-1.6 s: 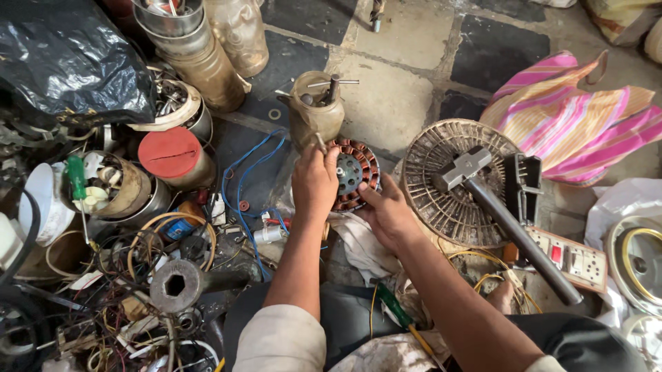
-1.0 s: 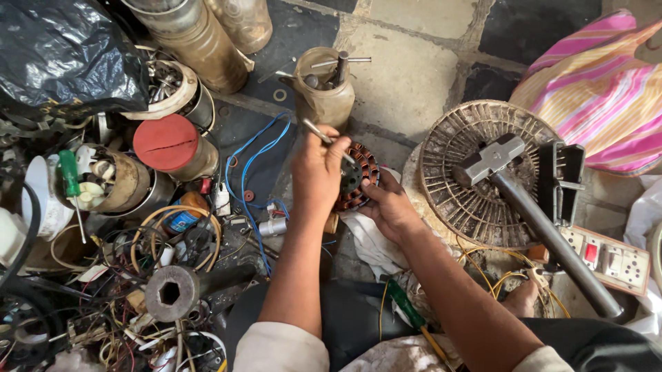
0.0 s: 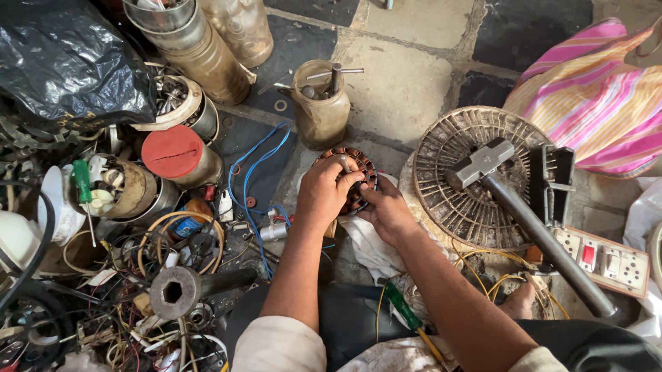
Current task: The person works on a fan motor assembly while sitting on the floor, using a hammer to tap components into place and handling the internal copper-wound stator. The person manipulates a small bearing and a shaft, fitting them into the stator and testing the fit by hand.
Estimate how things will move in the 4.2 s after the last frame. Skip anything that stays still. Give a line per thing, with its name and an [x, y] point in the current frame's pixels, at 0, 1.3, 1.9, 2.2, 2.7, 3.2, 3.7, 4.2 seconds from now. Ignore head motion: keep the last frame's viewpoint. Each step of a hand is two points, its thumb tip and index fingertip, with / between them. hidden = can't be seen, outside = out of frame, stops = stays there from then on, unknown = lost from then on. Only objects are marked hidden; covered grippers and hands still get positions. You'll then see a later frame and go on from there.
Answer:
steel hammer with dark handle: [515, 210] [515, 210] [515, 210] [510, 206] [496, 211] [457, 210] [447, 211] [436, 199]
thin steel punch rod: [344, 165] [370, 179] [370, 180] [369, 180] [368, 181] [367, 183] [362, 173] hidden
left hand: [362, 174]/[353, 170] [371, 186]/[365, 175] [362, 186]/[366, 180] [365, 188]/[367, 178] [367, 189]/[367, 178] [360, 193]/[364, 190] [363, 184]/[360, 169] [362, 186]/[361, 170]
right hand: [363, 186]/[362, 178] [369, 188]/[366, 174] [373, 186]/[367, 179] [469, 203]/[489, 173] [469, 207]/[478, 183] [428, 209]/[441, 186] [415, 209]/[428, 183] [405, 200]/[411, 176]

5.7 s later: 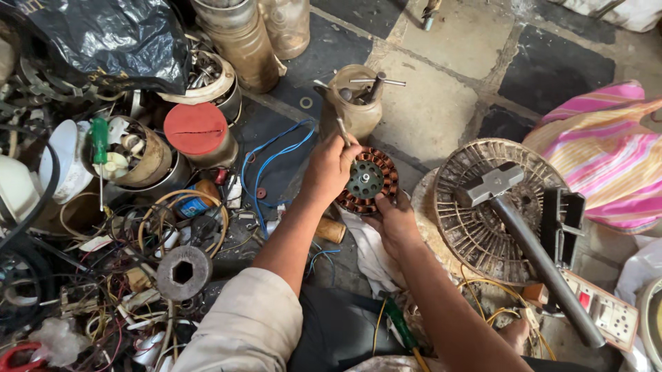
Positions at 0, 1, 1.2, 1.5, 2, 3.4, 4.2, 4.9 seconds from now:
copper-wound fan stator with shaft: [365, 180] [366, 180] [366, 180] [366, 181] [368, 178] [364, 183] [371, 184] [375, 195]
steel hammer with dark handle: [519, 232] [519, 232] [519, 232] [519, 232] [519, 232] [407, 171] [482, 216] [422, 155]
thin steel punch rod: [343, 134] [357, 148] [353, 144] [348, 145] [353, 157] [353, 156] [363, 156] [365, 173]
left hand: [359, 146]/[354, 143] [368, 158]/[357, 153] [365, 158]/[351, 153] [361, 155]/[351, 156] [365, 160]/[355, 158] [362, 162]/[356, 158] [375, 163]/[361, 164] [370, 177]/[359, 175]
right hand: [380, 194]/[384, 183] [380, 194]/[386, 185] [380, 194]/[384, 185] [380, 194]/[386, 184] [382, 200]/[396, 185] [386, 168]/[386, 155] [451, 186]/[456, 188] [386, 157]/[394, 143]

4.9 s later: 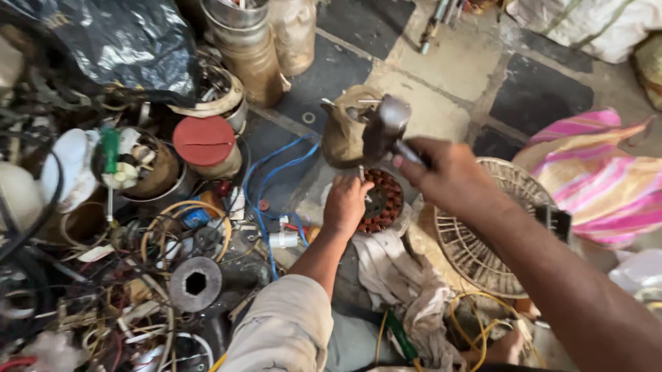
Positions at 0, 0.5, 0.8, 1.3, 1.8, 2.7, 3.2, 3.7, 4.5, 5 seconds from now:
copper-wound fan stator with shaft: [372, 200] [360, 187] [344, 192] [337, 177] [340, 207] [560, 354] [598, 363] outside outside outside
steel hammer with dark handle: [422, 162] [515, 215] [507, 244] [505, 237] [525, 243] stops
thin steel punch rod: [363, 180] [334, 161] [285, 145] [335, 158] [263, 216] [464, 337] [494, 342] hidden hidden [421, 298]
left hand: [367, 183]/[357, 181] [347, 168]/[340, 170] [306, 146]/[304, 154] [348, 178]/[329, 173] [297, 194]/[298, 185] [516, 313]/[503, 321] [546, 321]/[531, 327] [504, 296]/[524, 298] [435, 285]/[494, 300] [441, 307]/[482, 297]
right hand: [390, 162]/[396, 149] [487, 202]/[506, 180] [493, 224]/[505, 201] [527, 225]/[539, 206] outside outside/[590, 309] outside/[629, 327] outside outside outside

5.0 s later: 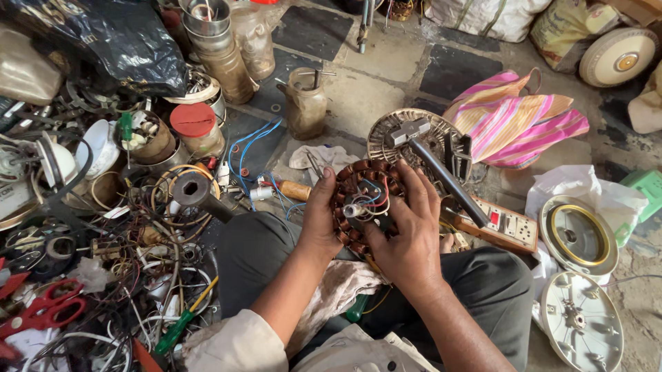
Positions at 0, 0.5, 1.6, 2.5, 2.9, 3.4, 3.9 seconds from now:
copper-wound fan stator with shaft: [370, 207] [375, 199] [348, 191] [322, 154] [323, 162] stops
thin steel punch rod: [317, 168] [316, 175] [305, 166] [288, 117] [288, 121] [316, 138] [322, 147]
left hand: [327, 168]/[363, 167] [335, 165]/[342, 174] [336, 163]/[319, 176] [289, 103]/[301, 119] [299, 118]/[302, 135] [330, 145]/[315, 148] [331, 155]/[318, 153]
right hand: [369, 223]/[376, 186] [381, 214]/[390, 185] [378, 209]/[380, 211] [344, 167]/[340, 170] [345, 173]/[342, 177] [348, 176]/[344, 181] [340, 156]/[334, 162]

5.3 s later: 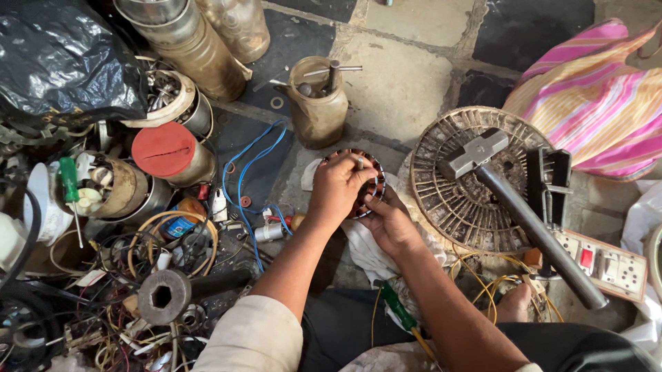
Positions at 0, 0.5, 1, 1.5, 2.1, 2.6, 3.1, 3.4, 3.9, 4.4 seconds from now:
steel hammer with dark handle: [511, 203] [511, 203] [511, 203] [511, 203] [511, 203] [506, 202] [511, 181] [444, 182] [444, 173] [482, 166]
thin steel punch rod: [357, 163] [367, 166] [373, 168] [377, 165] [374, 161] [375, 162] [375, 165] [373, 165] stops
right hand: [368, 197]/[365, 180] [371, 192]/[368, 177] [374, 189]/[369, 173] [375, 190]/[373, 172] [375, 188]/[370, 175] [464, 209]/[486, 177] [486, 171]/[487, 150] [418, 176]/[420, 172] [413, 167]/[412, 163] [438, 161]/[440, 158]

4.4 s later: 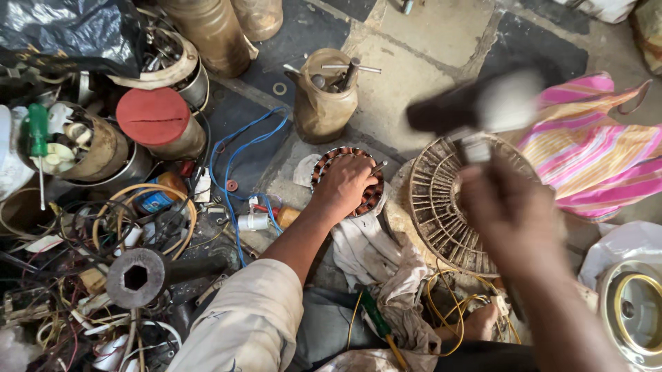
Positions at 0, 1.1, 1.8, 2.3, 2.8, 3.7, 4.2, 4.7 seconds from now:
copper-wound fan stator with shaft: [348, 182] [343, 186] [348, 167] [333, 168] [325, 159] [446, 313] [433, 299] [386, 230]
steel hammer with dark handle: [493, 186] [425, 200] [504, 217] [495, 219] [494, 221] [547, 267] [547, 267] [493, 222]
thin steel punch rod: [376, 168] hidden [327, 135] [294, 123] [328, 144] [371, 291] [354, 260] hidden
left hand: [375, 181]/[370, 169] [363, 185]/[361, 174] [341, 145]/[334, 139] [323, 127]/[314, 129] [335, 162]/[317, 153] [441, 301]/[390, 310] [412, 268]/[376, 270] [353, 207]/[363, 199]
right hand: [462, 174]/[461, 171] [407, 190]/[415, 174] [482, 201]/[498, 180] [475, 205]/[494, 184] [474, 210]/[493, 187] [457, 330]/[464, 297] [481, 327]/[504, 286] [494, 259]/[528, 253]

